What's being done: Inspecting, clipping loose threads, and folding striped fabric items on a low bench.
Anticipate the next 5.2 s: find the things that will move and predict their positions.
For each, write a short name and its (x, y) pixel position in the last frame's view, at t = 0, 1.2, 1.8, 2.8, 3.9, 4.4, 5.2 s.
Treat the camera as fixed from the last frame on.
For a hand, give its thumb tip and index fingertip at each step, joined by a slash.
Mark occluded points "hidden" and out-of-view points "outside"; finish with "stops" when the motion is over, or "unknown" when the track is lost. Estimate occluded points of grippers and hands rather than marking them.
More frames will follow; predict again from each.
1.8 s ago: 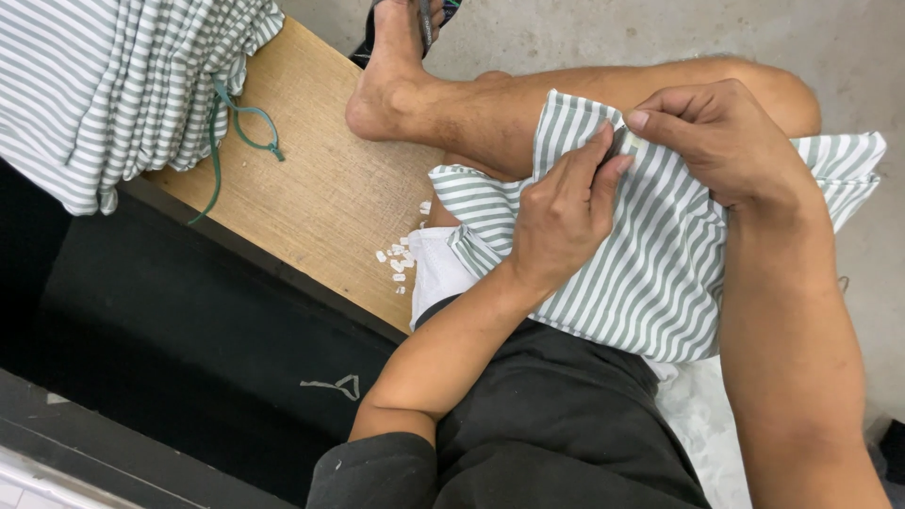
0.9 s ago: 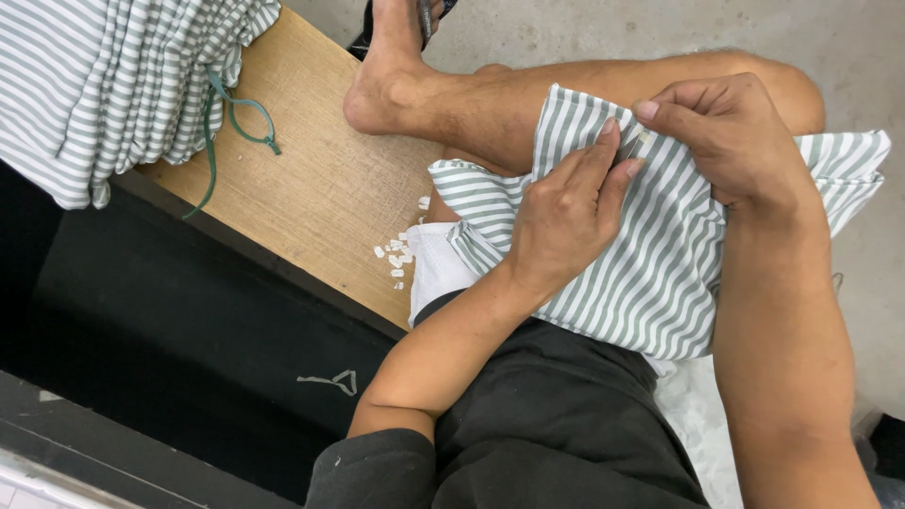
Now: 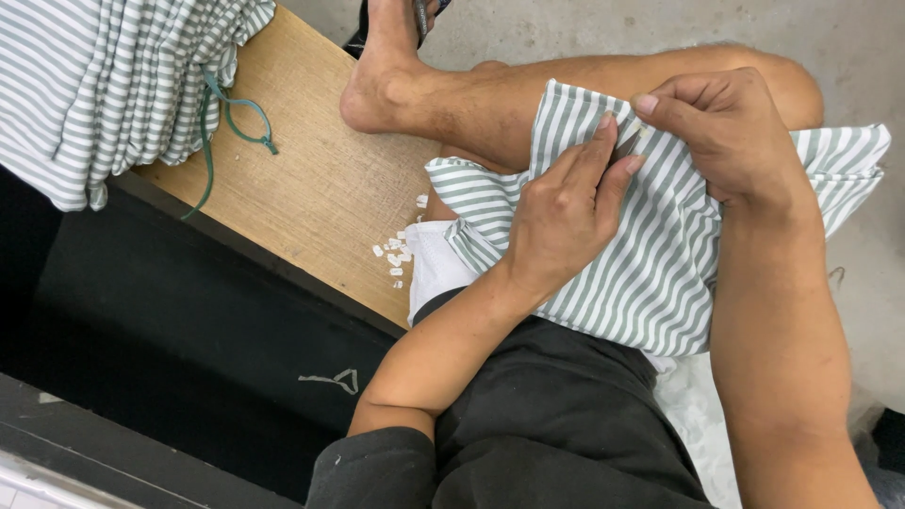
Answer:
green and white striped garment: (645, 243) (644, 243) (646, 251) (671, 265) (678, 245) (665, 242) (664, 245)
small thread snips with blue handle: (619, 150) (619, 154) (610, 160) (560, 143) (632, 199) (629, 186) (613, 204)
left hand: (638, 166)/(611, 119) (642, 165)/(618, 120) (628, 165)/(612, 122) (615, 130)/(573, 60) (658, 202)/(645, 142) (642, 194)/(629, 136) (645, 191)/(624, 135)
right hand: (637, 96)/(640, 125) (638, 95)/(640, 125) (632, 106)/(631, 120) (658, 128)/(621, 141) (652, 130)/(634, 130) (657, 134)/(645, 150) (648, 136)/(637, 151)

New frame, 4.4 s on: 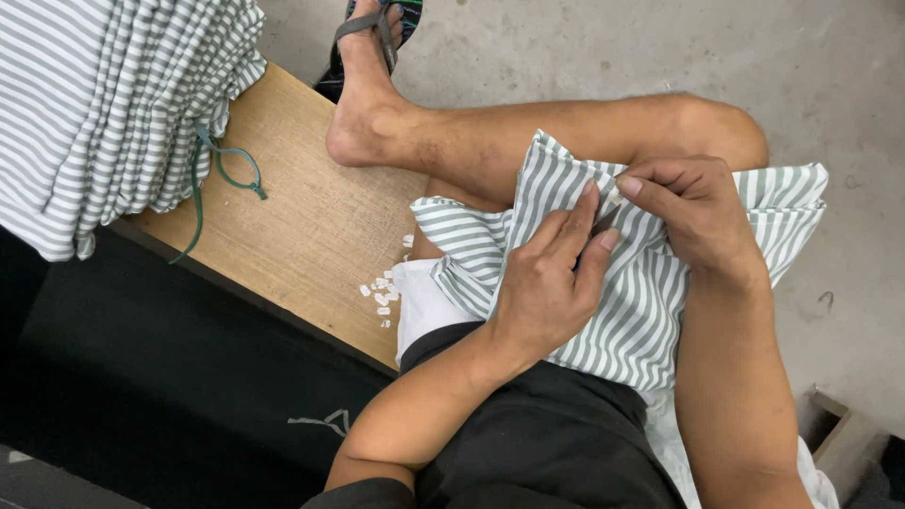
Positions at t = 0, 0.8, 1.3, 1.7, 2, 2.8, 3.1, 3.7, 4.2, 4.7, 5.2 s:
small thread snips with blue handle: (597, 230) (584, 247) (575, 252) (577, 250) (578, 246) (552, 227) (590, 226) (586, 224) (538, 196) (554, 203) (555, 218)
left hand: (610, 238)/(593, 185) (613, 235)/(590, 183) (609, 234)/(592, 182) (609, 235)/(591, 183) (607, 230)/(590, 181) (589, 214)/(560, 195) (598, 205)/(597, 186) (561, 214)/(593, 192) (561, 177)/(548, 191) (587, 189)/(588, 148) (573, 189)/(590, 156)
right hand: (622, 180)/(613, 195) (614, 183)/(605, 195) (620, 179)/(614, 198) (616, 182)/(610, 194) (615, 182)/(606, 193) (615, 178)/(609, 195) (613, 179)/(599, 193) (607, 176)/(597, 196) (616, 173)/(608, 194) (627, 193)/(606, 186) (605, 206)/(603, 190)

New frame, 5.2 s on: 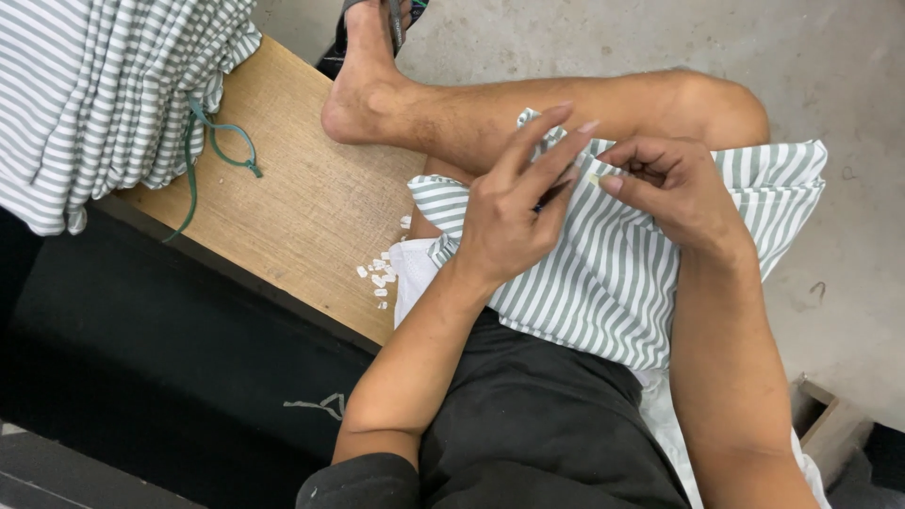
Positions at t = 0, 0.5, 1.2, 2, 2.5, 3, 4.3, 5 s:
green and white striped garment: (617, 257) (602, 241) (612, 244) (596, 245) stops
small thread snips with blue handle: (554, 192) (539, 222) (554, 246) (537, 238) (535, 236) (496, 231) (517, 251) (524, 245)
left hand: (573, 163)/(591, 127) (517, 185)/(553, 191) (602, 234)/(582, 270) (582, 231)/(572, 252) (576, 226)/(568, 250) (538, 224)/(498, 203) (563, 241)/(549, 240) (583, 240)/(545, 251)
right hand: (603, 184)/(602, 168) (673, 205)/(654, 222) (687, 243)/(674, 261) (605, 218)/(611, 227) (617, 222)/(625, 231) (644, 215)/(643, 219) (641, 211)/(642, 210) (593, 217)/(596, 237)

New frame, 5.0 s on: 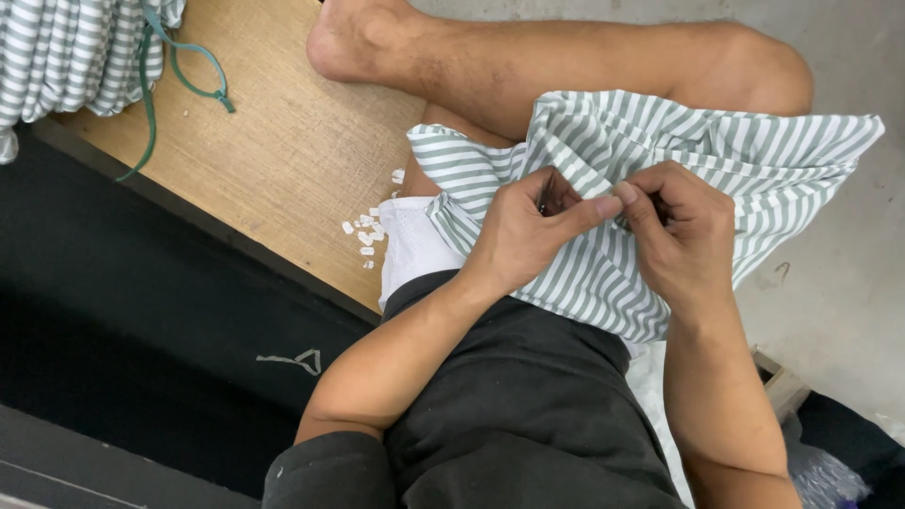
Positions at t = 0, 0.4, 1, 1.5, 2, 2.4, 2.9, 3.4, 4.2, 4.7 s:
green and white striped garment: (619, 212) (620, 211) (612, 212) (611, 213) (605, 216) (603, 217) (612, 213) (612, 212) (601, 210) (652, 226)
small thread snips with blue handle: (544, 205) (544, 205) (536, 195) (534, 197) (536, 205) (540, 210) (544, 204) (562, 204) (538, 194) (559, 177)
left hand: (612, 203)/(566, 213) (603, 200)/(597, 204) (588, 183)/(564, 209) (590, 185)/(579, 208) (588, 191)/(576, 220) (586, 188)/(575, 218) (579, 194)/(575, 194) (558, 199)/(571, 162) (547, 194)/(572, 158) (552, 158)/(589, 123)
right hand: (623, 179)/(624, 200) (643, 157)/(632, 190) (621, 168)/(619, 194) (636, 162)/(627, 181) (605, 188)/(616, 189) (621, 180)/(615, 196) (658, 179)/(648, 192) (648, 185)/(638, 195) (614, 207)/(610, 216) (829, 255)/(830, 226)

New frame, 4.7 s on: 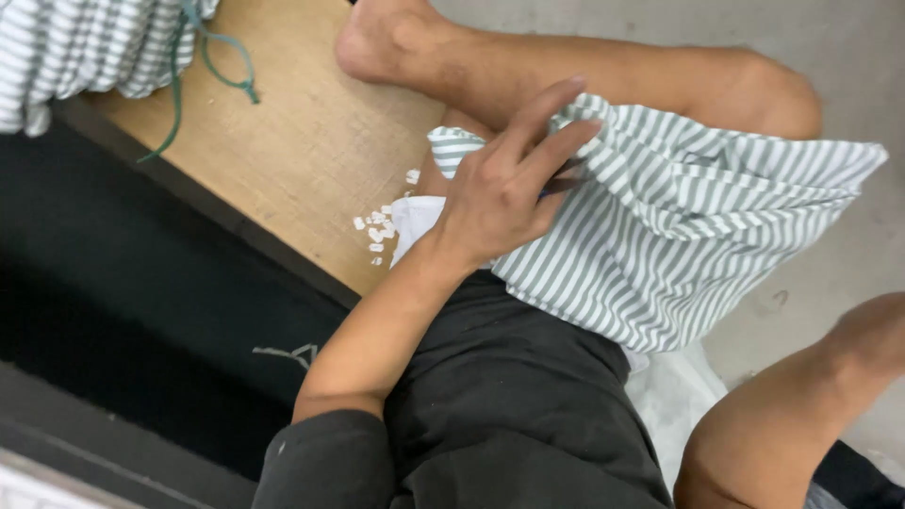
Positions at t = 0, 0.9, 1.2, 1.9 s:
small thread snips with blue handle: (561, 178) (581, 124) (567, 95) (591, 159)
left hand: (554, 160)/(590, 126) (619, 116)/(570, 150) (621, 72)/(608, 36) (666, 168)/(616, 153)
right hand: (822, 254)/(823, 227) (668, 141)/(642, 144) (678, 131)/(665, 122) (696, 117)/(689, 109)

